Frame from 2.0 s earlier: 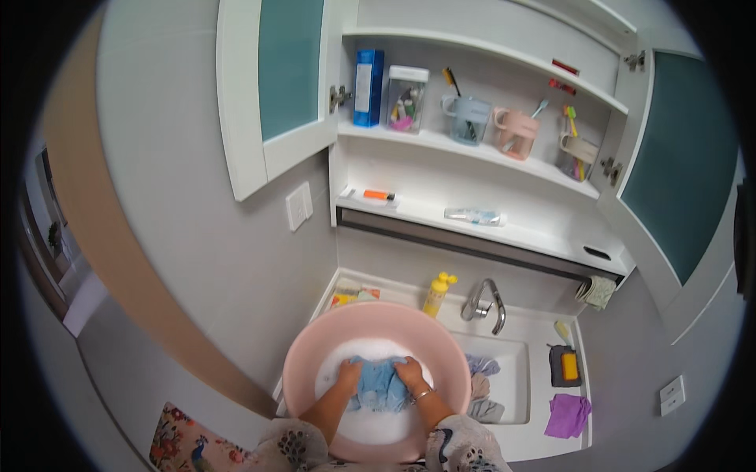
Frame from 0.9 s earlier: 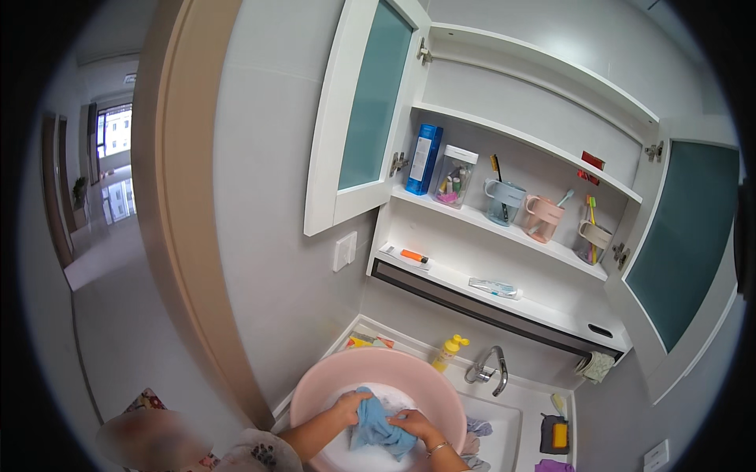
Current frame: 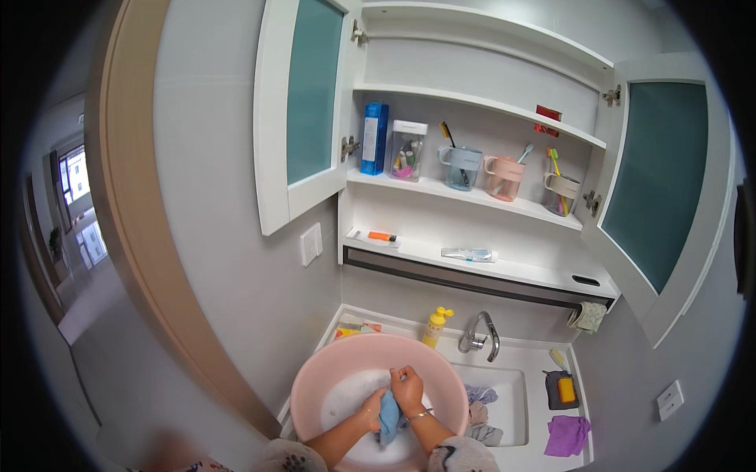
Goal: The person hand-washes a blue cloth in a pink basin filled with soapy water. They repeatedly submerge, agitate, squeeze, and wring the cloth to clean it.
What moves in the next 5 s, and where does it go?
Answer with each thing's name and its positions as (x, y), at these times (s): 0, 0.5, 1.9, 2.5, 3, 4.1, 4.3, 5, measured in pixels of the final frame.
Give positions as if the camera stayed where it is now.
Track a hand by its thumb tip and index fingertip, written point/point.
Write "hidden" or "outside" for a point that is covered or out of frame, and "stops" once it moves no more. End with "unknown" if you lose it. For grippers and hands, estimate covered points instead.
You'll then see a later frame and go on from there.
light blue cloth: (389, 415) (385, 402) (380, 399) (392, 398) (384, 409) (383, 421) (388, 406) (372, 394)
left hand: (385, 388)/(397, 396) (365, 378)/(363, 376) (358, 380)/(359, 381) (386, 377)/(398, 383) (375, 377)/(384, 380) (374, 376)/(383, 379) (382, 374)/(391, 380) (366, 380)/(373, 381)
right hand: (393, 371)/(400, 377) (400, 392)/(400, 381) (397, 385)/(399, 376) (413, 365)/(409, 369) (379, 372)/(387, 376) (376, 378)/(379, 386) (398, 366)/(400, 373) (367, 390)/(365, 386)

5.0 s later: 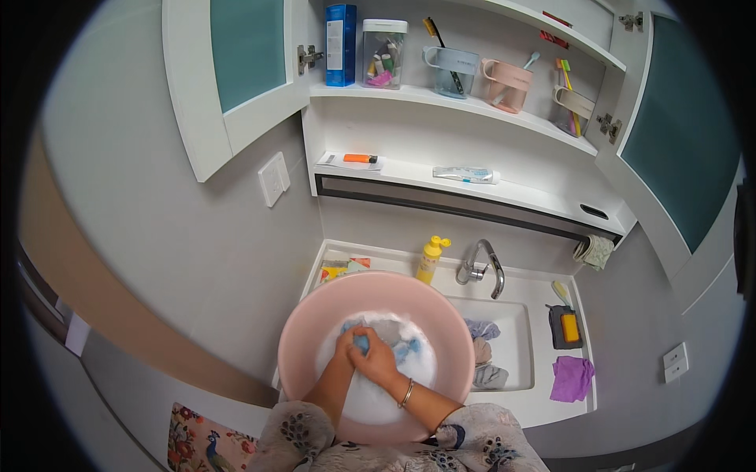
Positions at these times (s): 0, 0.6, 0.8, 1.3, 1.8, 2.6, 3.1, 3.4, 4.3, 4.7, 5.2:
light blue cloth: (367, 343) (398, 359) (386, 353) (384, 354) (390, 353) (381, 350) (389, 357) (394, 358) (391, 369) (384, 341) (376, 356)
left hand: (360, 326)/(367, 326) (387, 326)/(398, 331) (372, 316)/(389, 319) (376, 323)/(380, 325) (376, 321)/(384, 326) (365, 320)/(372, 322) (375, 323)/(384, 325) (388, 323)/(396, 331) (385, 325)/(395, 328) (355, 310)/(349, 305) (338, 384)/(350, 371)
right hand: (361, 342)/(358, 338) (405, 314)/(405, 321) (386, 325)/(391, 318) (373, 333)/(384, 331) (391, 309)/(395, 311) (372, 337)/(382, 339) (385, 315)/(392, 323) (391, 313)/(400, 320) (382, 326)/(388, 336) (436, 301)/(434, 293) (431, 361)/(421, 360)

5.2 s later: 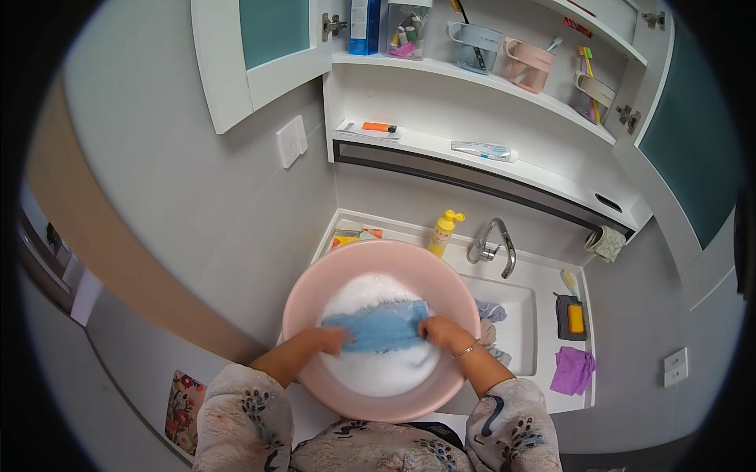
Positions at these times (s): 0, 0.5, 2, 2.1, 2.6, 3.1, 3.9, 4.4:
light blue cloth: (378, 328) (380, 341) (376, 312) (386, 312) (384, 341) (387, 338) (376, 329) (391, 331)
left hand: (338, 356)/(351, 342) (338, 325)/(339, 322) (355, 283)/(359, 283) (367, 286)/(370, 288) (378, 303)/(392, 308) (380, 307)/(383, 311) (355, 314)/(349, 308) (380, 294)/(390, 300)
right hand: (432, 337)/(422, 335) (420, 314)/(419, 310) (389, 300)/(393, 293) (373, 312)/(376, 305) (377, 304)/(383, 309) (368, 314)/(370, 320) (393, 317)/(394, 309) (390, 285)/(394, 293)

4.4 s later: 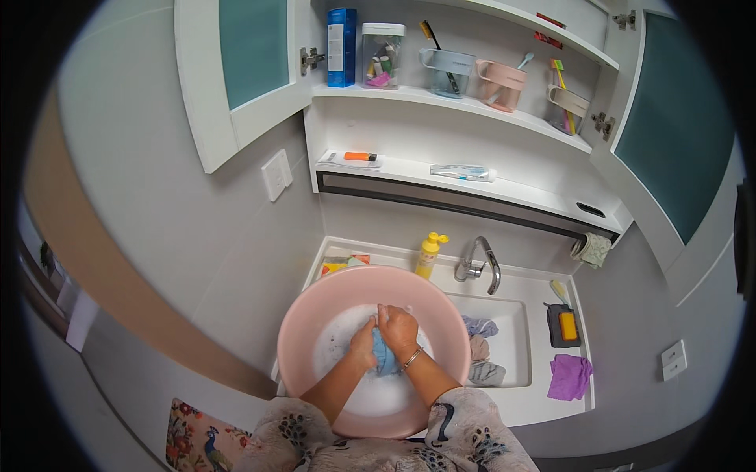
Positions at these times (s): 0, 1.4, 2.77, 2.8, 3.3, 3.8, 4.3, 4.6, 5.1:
light blue cloth: (384, 353) (380, 343) (361, 340) (364, 343) (372, 333) (366, 287) (376, 330) (378, 329) (382, 308)
left hand: (371, 318)/(381, 323) (370, 324)/(375, 326) (337, 343)/(334, 321) (347, 349)/(343, 323) (368, 332)/(363, 317) (348, 298)/(346, 277) (359, 340)/(358, 323) (347, 307)/(356, 309) (376, 323)/(395, 333)
right hand: (379, 309)/(384, 317) (390, 347)/(378, 334) (385, 343)/(376, 323) (385, 345)/(376, 324) (381, 344)/(377, 330) (396, 283)/(395, 273) (395, 321)/(389, 311) (391, 315)/(384, 304) (421, 252)/(418, 247)

